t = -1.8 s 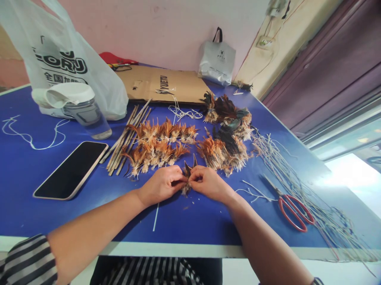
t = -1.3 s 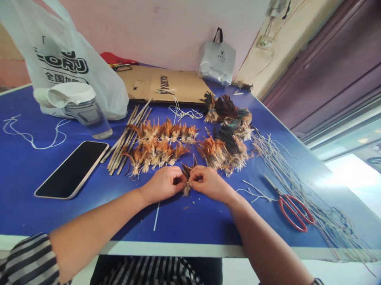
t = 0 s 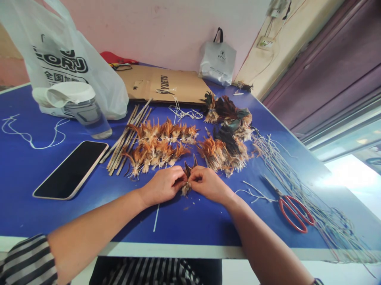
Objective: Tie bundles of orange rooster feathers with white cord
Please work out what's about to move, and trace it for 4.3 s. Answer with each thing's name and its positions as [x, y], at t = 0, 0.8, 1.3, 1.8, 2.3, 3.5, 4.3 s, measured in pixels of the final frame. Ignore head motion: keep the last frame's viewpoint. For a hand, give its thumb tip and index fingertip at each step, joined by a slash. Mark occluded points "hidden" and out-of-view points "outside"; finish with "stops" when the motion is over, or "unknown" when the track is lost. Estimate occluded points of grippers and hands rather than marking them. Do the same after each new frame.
left hand: [186, 183]/[184, 185] [186, 185]/[186, 188] [186, 185]/[185, 188] [185, 186]/[182, 189] [177, 186]/[177, 189] [177, 187]/[178, 190] [186, 184]/[187, 185]

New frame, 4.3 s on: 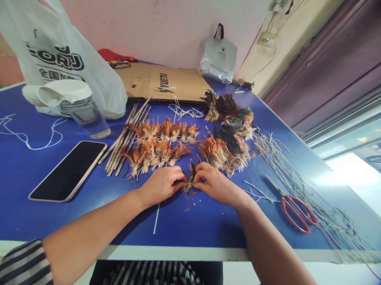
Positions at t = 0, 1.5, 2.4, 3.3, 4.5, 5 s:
small bunch of orange-brown feathers: [190, 180] [190, 180] [188, 180] [182, 156] [208, 155] [216, 153]
left hand: [187, 184]/[187, 185] [184, 185]/[182, 188] [182, 189]/[179, 195] [178, 166]/[174, 168] [204, 169]/[206, 173] [211, 160]/[206, 164]
right hand: [197, 183]/[196, 188] [197, 184]/[196, 187] [195, 182]/[195, 187] [227, 153]/[222, 149] [222, 166]/[219, 169] [225, 162]/[226, 169]

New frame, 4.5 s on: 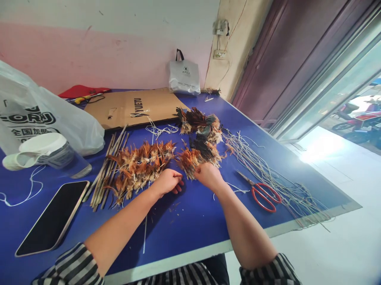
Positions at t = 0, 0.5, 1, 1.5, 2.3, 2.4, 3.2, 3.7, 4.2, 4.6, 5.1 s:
small bunch of orange-brown feathers: [183, 167] [190, 164] [190, 160] [190, 163] [189, 163] [189, 163] [185, 163] [171, 162] [169, 170] stops
left hand: [183, 180]/[185, 184] [187, 171]/[184, 176] [195, 168]/[189, 174] [193, 169]/[186, 174] [193, 172]/[189, 174] [191, 173]/[189, 174] [188, 174]/[187, 175] [177, 174]/[175, 175] [175, 184]/[175, 187] [176, 186]/[177, 191] [175, 187]/[170, 189]
right hand: [198, 173]/[197, 176] [199, 170]/[202, 175] [195, 172]/[194, 176] [199, 170]/[196, 172] [195, 169]/[199, 177] [197, 170]/[199, 176] [193, 171]/[193, 175] [190, 170]/[190, 169] [197, 167]/[195, 164] [171, 184]/[173, 187] [173, 181]/[174, 181]

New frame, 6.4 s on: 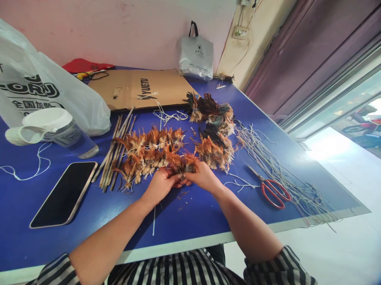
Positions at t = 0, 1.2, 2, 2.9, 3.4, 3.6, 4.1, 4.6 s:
small bunch of orange-brown feathers: [180, 165] [180, 160] [171, 160] [176, 161] [180, 173] [181, 174] [183, 169] [183, 171]
left hand: [186, 176]/[185, 180] [182, 172]/[182, 171] [178, 171]/[180, 173] [183, 175]/[184, 175] [178, 176]/[181, 182] [178, 177]/[180, 182] [184, 177]/[187, 184] [184, 178]/[187, 180]
right hand: [184, 176]/[180, 170] [183, 171]/[185, 172] [205, 157]/[213, 153] [181, 171]/[182, 172] [178, 179]/[180, 175] [174, 180]/[179, 177] [178, 171]/[178, 171] [178, 172]/[182, 173]

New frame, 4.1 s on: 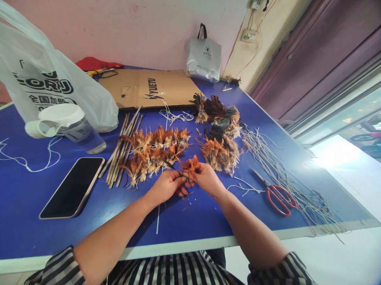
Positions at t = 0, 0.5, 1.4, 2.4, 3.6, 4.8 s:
small bunch of orange-brown feathers: [189, 169] [189, 172] [184, 160] [188, 166] [181, 161] [180, 184]
left hand: [190, 178]/[192, 185] [190, 179]/[192, 180] [185, 171]/[187, 173] [187, 177]/[187, 180] [184, 170]/[181, 180] [183, 193]/[184, 206]

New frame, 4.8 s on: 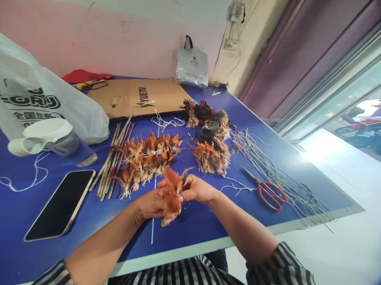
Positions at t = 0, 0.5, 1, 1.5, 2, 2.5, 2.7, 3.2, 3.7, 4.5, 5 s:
small bunch of orange-brown feathers: [173, 190] [169, 165] [172, 168] [172, 166] [162, 161] [165, 163] [168, 164] [171, 167] [178, 171] [189, 180] [172, 162]
short piece of white cord: [231, 187] [231, 187] [222, 188] [198, 170] [177, 169] [174, 175] [174, 175] [173, 176] [175, 180] [177, 185] [171, 174]
left hand: [175, 199]/[177, 211] [176, 180]/[177, 181] [179, 181]/[180, 184] [175, 176]/[176, 182] [169, 169]/[172, 166] [174, 174]/[175, 177] [173, 176]/[173, 178] [175, 179]/[174, 181] [176, 186]/[172, 194] [180, 189]/[178, 197] [171, 174]/[167, 174]

